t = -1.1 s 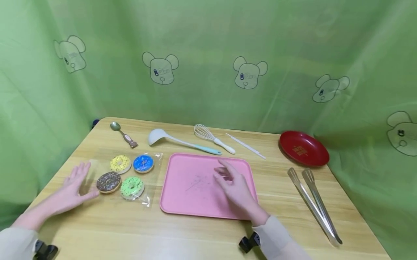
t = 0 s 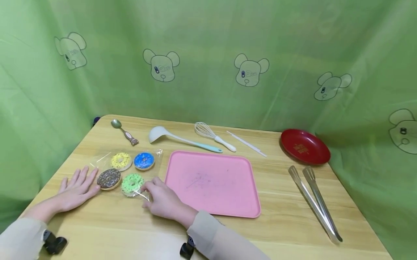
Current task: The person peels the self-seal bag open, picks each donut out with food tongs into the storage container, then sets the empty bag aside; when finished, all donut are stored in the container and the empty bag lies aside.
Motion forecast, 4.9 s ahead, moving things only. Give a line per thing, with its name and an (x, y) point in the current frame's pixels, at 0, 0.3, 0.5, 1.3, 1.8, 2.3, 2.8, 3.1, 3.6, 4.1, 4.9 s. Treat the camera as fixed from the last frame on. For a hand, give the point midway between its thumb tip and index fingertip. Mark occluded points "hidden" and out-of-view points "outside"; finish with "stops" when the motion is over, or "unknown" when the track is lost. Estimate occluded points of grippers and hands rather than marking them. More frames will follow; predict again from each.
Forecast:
right hand: (154, 197) (157, 196) (157, 197) (169, 191) (172, 194) (162, 180) (162, 180) (165, 182) (164, 184) (177, 184) (164, 173)

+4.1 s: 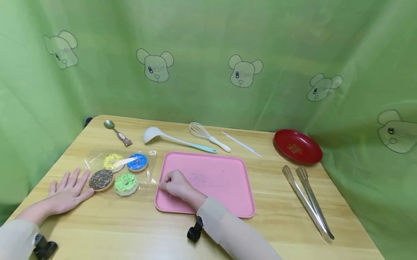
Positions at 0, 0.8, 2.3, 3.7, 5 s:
right hand: (171, 185) (158, 174) (161, 163) (180, 163) (241, 172)

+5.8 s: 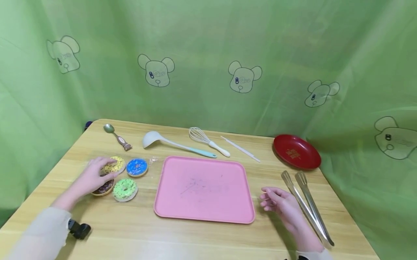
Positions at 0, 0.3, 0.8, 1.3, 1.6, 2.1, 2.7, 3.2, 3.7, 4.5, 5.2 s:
metal food tongs: (308, 206) (308, 206) (308, 206) (308, 206) (306, 204) (305, 203) (292, 188) (260, 172) (213, 178) (178, 181) (163, 174)
left hand: (130, 167) (132, 170) (129, 166) (123, 164) (120, 172) (118, 170) (114, 164) (114, 162) (112, 161) (109, 159) (111, 161)
right hand: (272, 189) (274, 191) (298, 192) (319, 196) (315, 200) (315, 201) (301, 190) (274, 183) (232, 185) (199, 187) (182, 182)

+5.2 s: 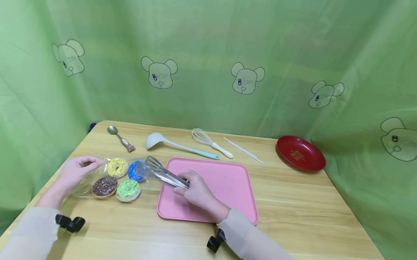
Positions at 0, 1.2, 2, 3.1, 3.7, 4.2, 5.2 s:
metal food tongs: (166, 176) (160, 194) (152, 196) (169, 185) (190, 185) (223, 181) (256, 187)
green frosted donut: (128, 191) (128, 191) (116, 199) (138, 184) (161, 182) (193, 172) (227, 173)
right hand: (185, 183) (183, 193) (175, 193) (194, 186) (216, 187) (246, 187) (276, 195)

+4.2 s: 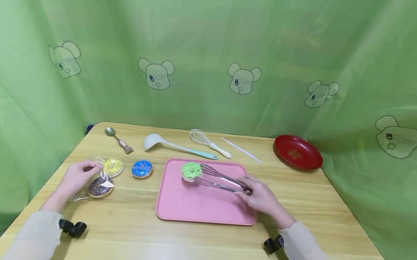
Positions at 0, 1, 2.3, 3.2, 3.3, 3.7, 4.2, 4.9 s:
metal food tongs: (222, 181) (254, 186) (228, 173) (197, 174) (191, 175) (176, 179) (171, 178) (163, 179)
green frosted donut: (192, 172) (226, 173) stops
right hand: (244, 187) (274, 194) (248, 179) (218, 180) (212, 181) (198, 183) (191, 183) (184, 182)

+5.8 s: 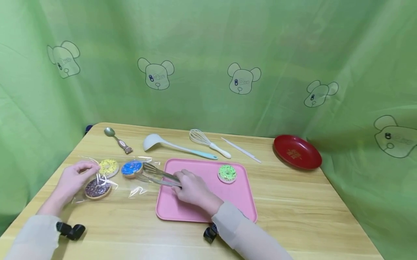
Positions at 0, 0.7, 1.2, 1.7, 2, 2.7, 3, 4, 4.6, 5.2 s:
metal food tongs: (162, 178) (163, 177) (166, 183) (168, 182) (177, 185) (207, 194) (197, 190) (206, 191) (244, 207) (269, 216)
blue frosted donut: (132, 169) (134, 170) (132, 171) (132, 170) (138, 171) (158, 175) (158, 175) (169, 178) (204, 186) (226, 192)
right hand: (183, 182) (183, 185) (180, 187) (182, 186) (191, 189) (220, 195) (213, 192) (221, 195) (258, 210) (284, 219)

